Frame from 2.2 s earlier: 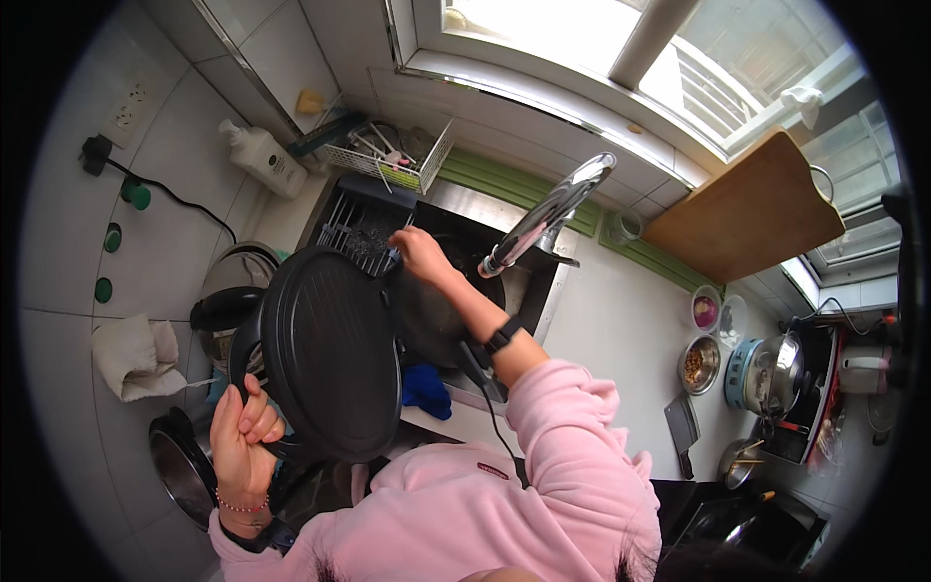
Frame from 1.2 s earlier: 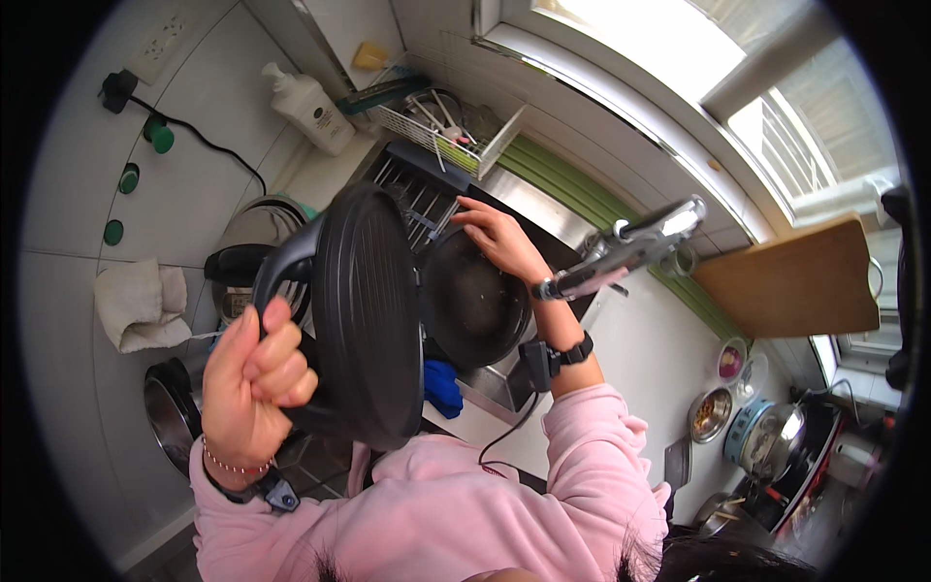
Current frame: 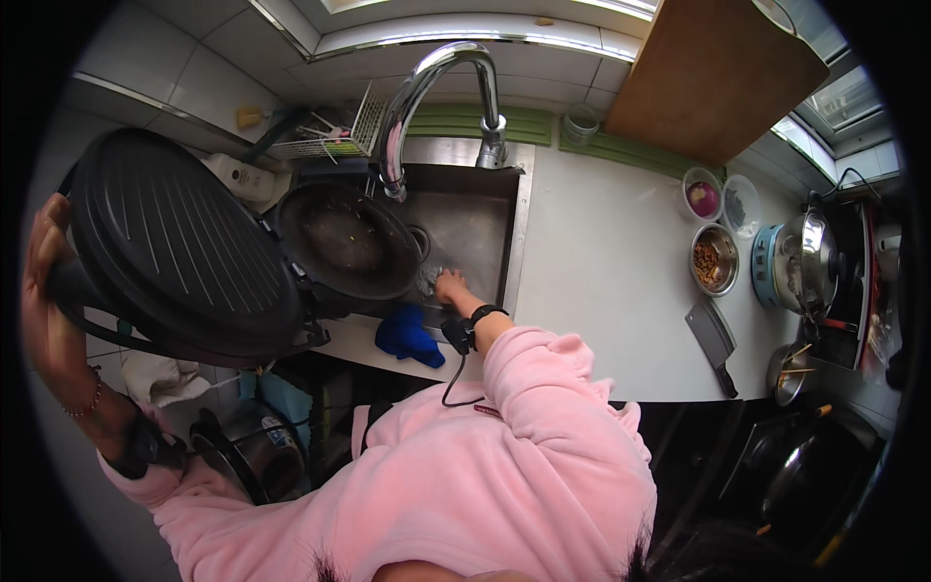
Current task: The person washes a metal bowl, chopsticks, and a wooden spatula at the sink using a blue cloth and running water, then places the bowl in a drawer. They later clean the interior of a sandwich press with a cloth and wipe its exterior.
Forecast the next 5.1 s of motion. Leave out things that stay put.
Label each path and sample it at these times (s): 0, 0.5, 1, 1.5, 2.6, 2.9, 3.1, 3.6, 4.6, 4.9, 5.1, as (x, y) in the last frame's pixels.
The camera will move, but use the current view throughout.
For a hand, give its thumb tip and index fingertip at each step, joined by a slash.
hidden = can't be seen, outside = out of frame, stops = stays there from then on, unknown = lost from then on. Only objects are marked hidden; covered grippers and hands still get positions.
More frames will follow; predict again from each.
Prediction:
black sandwich press: (240, 250) (271, 240) (356, 239) (355, 266) (326, 268) (331, 261) stops
small gray dishcloth: (431, 281) (482, 268) (486, 253) (497, 207) (438, 224) (441, 229) (430, 240) (398, 233) (444, 265) (386, 220) (416, 224)
left hand: (36, 241)/(64, 195) (90, 148)/(82, 180) (188, 164)/(188, 188) (216, 255)/(222, 273) (224, 288)/(231, 307) stops
right hand: (442, 295)/(439, 286) (475, 281)/(487, 277) (495, 261)/(500, 236) (509, 209)/(527, 162) (432, 217)/(430, 200) (445, 234)/(434, 217) (435, 251)/(429, 232) (397, 248)/(393, 225) (448, 281)/(444, 252) (395, 238)/(380, 214) (452, 211)/(449, 189)

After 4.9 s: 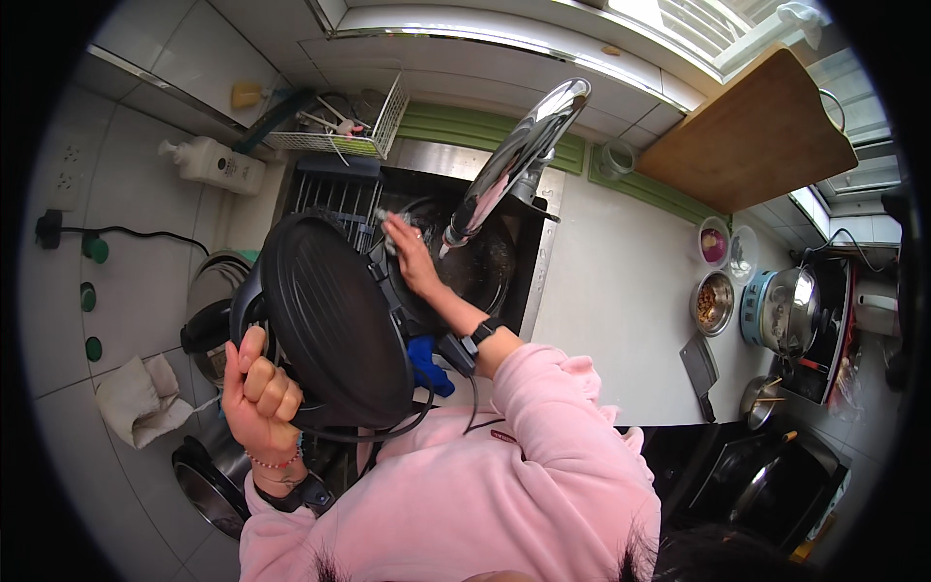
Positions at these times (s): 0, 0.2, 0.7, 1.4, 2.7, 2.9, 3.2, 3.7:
small gray dishcloth: (393, 230) (427, 237) (489, 251) (475, 233) (483, 256) (491, 247) (501, 250) (498, 241)
left hand: (225, 339)/(239, 367) (218, 336)/(231, 363) (226, 335)/(238, 360) (225, 322)/(236, 348) unknown
right hand: (400, 250)/(387, 224) (460, 223)/(458, 199) (480, 269)/(488, 239) (466, 259)/(460, 235) (462, 255)/(459, 244) (464, 252)/(460, 242) (468, 248)/(466, 236) (449, 246)/(444, 231)

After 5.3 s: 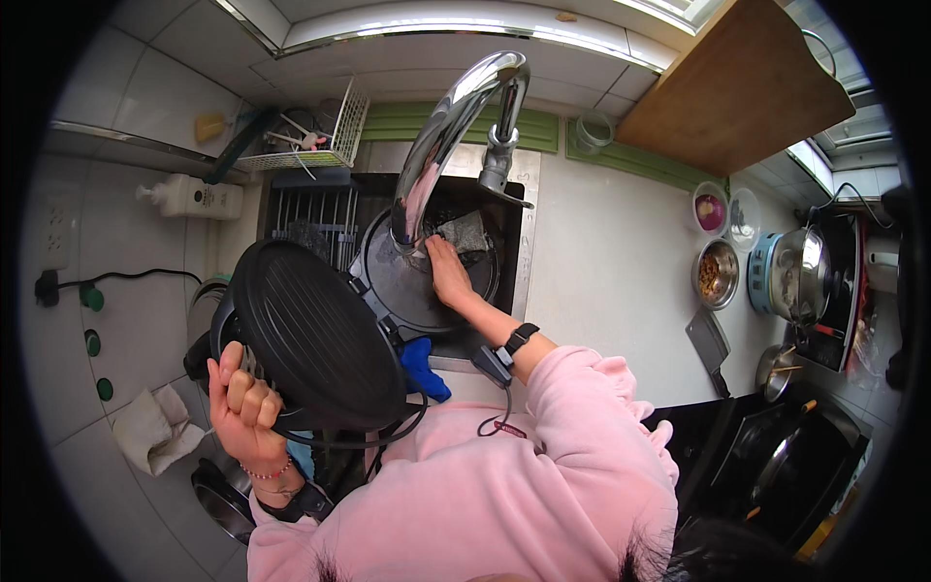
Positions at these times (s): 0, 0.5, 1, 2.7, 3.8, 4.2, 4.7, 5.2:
small gray dishcloth: (464, 233) (464, 233) (476, 238) (460, 239) (428, 321) (484, 265) (485, 235) (492, 246)
right hand: (437, 252)/(430, 229) (438, 239)/(431, 221) (445, 247)/(440, 226) (441, 258)/(440, 234) (448, 316)/(435, 313) (464, 275)/(472, 269) (470, 238)/(477, 234) (475, 248)/(478, 249)

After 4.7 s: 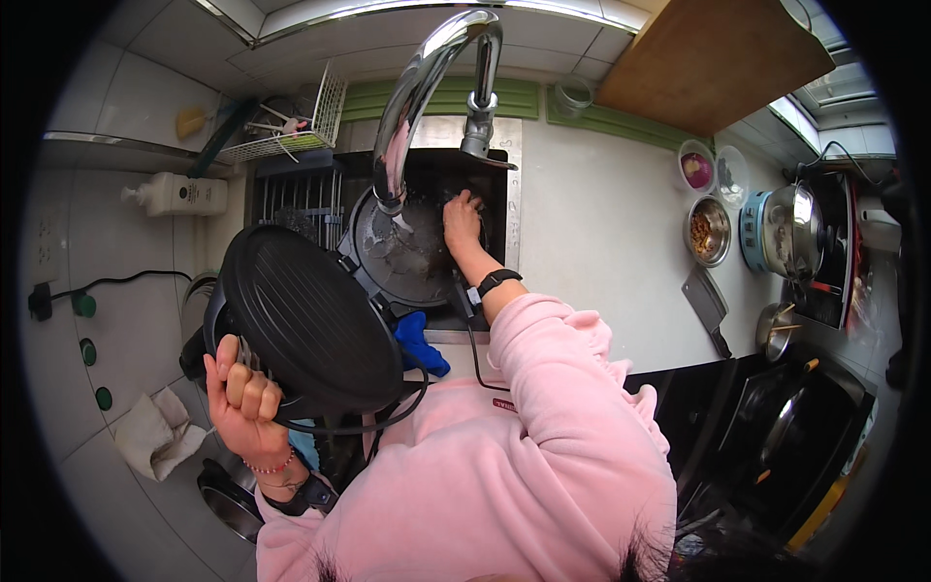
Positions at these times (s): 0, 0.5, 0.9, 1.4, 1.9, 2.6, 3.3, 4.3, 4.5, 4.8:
small gray dishcloth: (471, 202) (477, 215) (469, 241) (464, 246) (457, 256) (459, 226) (455, 223) (458, 214) (389, 244) (417, 239)
right hand: (457, 212)/(464, 208) (462, 221)/(466, 222) (464, 248)/(466, 241) (455, 256)/(460, 249) (462, 255)/(466, 238) (464, 233)/(463, 221) (459, 230)/(456, 212) (448, 232)/(442, 210) (401, 259)/(380, 237) (384, 211)/(372, 189)

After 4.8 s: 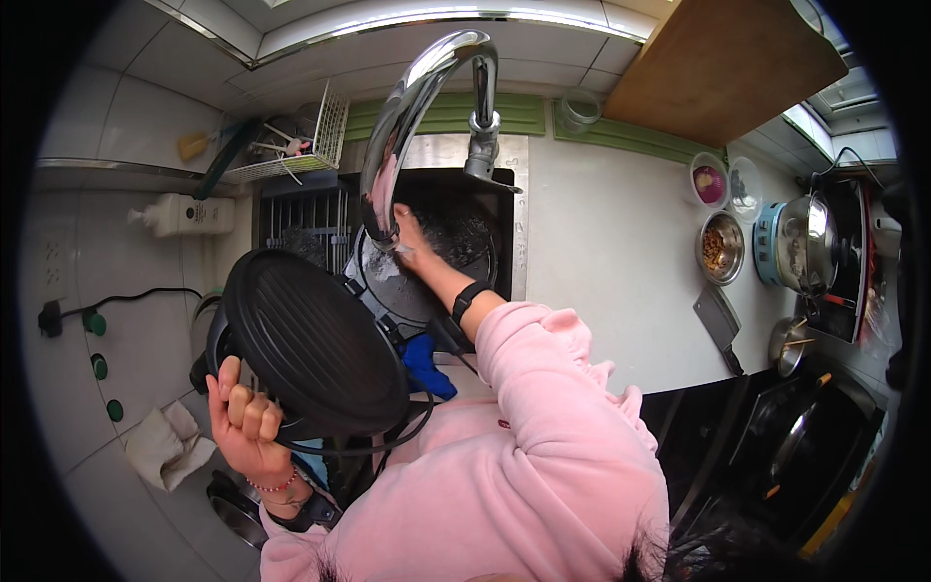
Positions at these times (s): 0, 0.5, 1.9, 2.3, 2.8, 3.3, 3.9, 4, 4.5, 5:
black sandwich press: (349, 322) (344, 324) hidden hidden (331, 328) (338, 328) stops
small gray dishcloth: (425, 259) (468, 252) (377, 242) (364, 272) (402, 216) (416, 209) (433, 199) (465, 208) (470, 219) (438, 307)
right hand: (392, 230)/(379, 208) (469, 262)/(478, 240) (385, 248)/(378, 231) (374, 277)/(363, 264) (404, 219)/(405, 205) (485, 279)/(482, 279) (439, 223)/(426, 201) (461, 231)/(459, 209) (465, 235)/(468, 218) (452, 304)/(439, 308)

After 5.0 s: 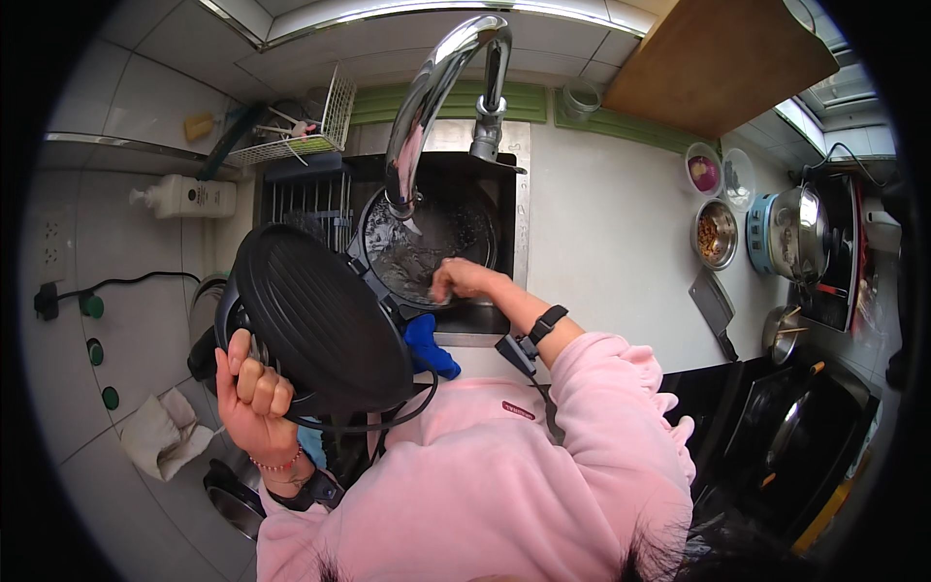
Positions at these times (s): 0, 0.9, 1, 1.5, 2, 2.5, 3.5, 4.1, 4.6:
black sandwich press: (351, 298) (292, 346) (276, 352) (277, 396) (312, 421) (318, 409) (320, 430) (298, 371) (268, 437)
small gray dishcloth: (439, 290) (475, 241) stops
left hand: (213, 348)/(229, 369) (53, 406)/(66, 436) unknown
right hand: (452, 288)/(440, 292) (460, 266)/(459, 256) (448, 260)/(447, 251) (419, 227)/(401, 247) (436, 236)/(439, 250) (423, 217)/(423, 239) (442, 228)/(444, 215) (430, 253)/(435, 246) (416, 353)/(405, 330)

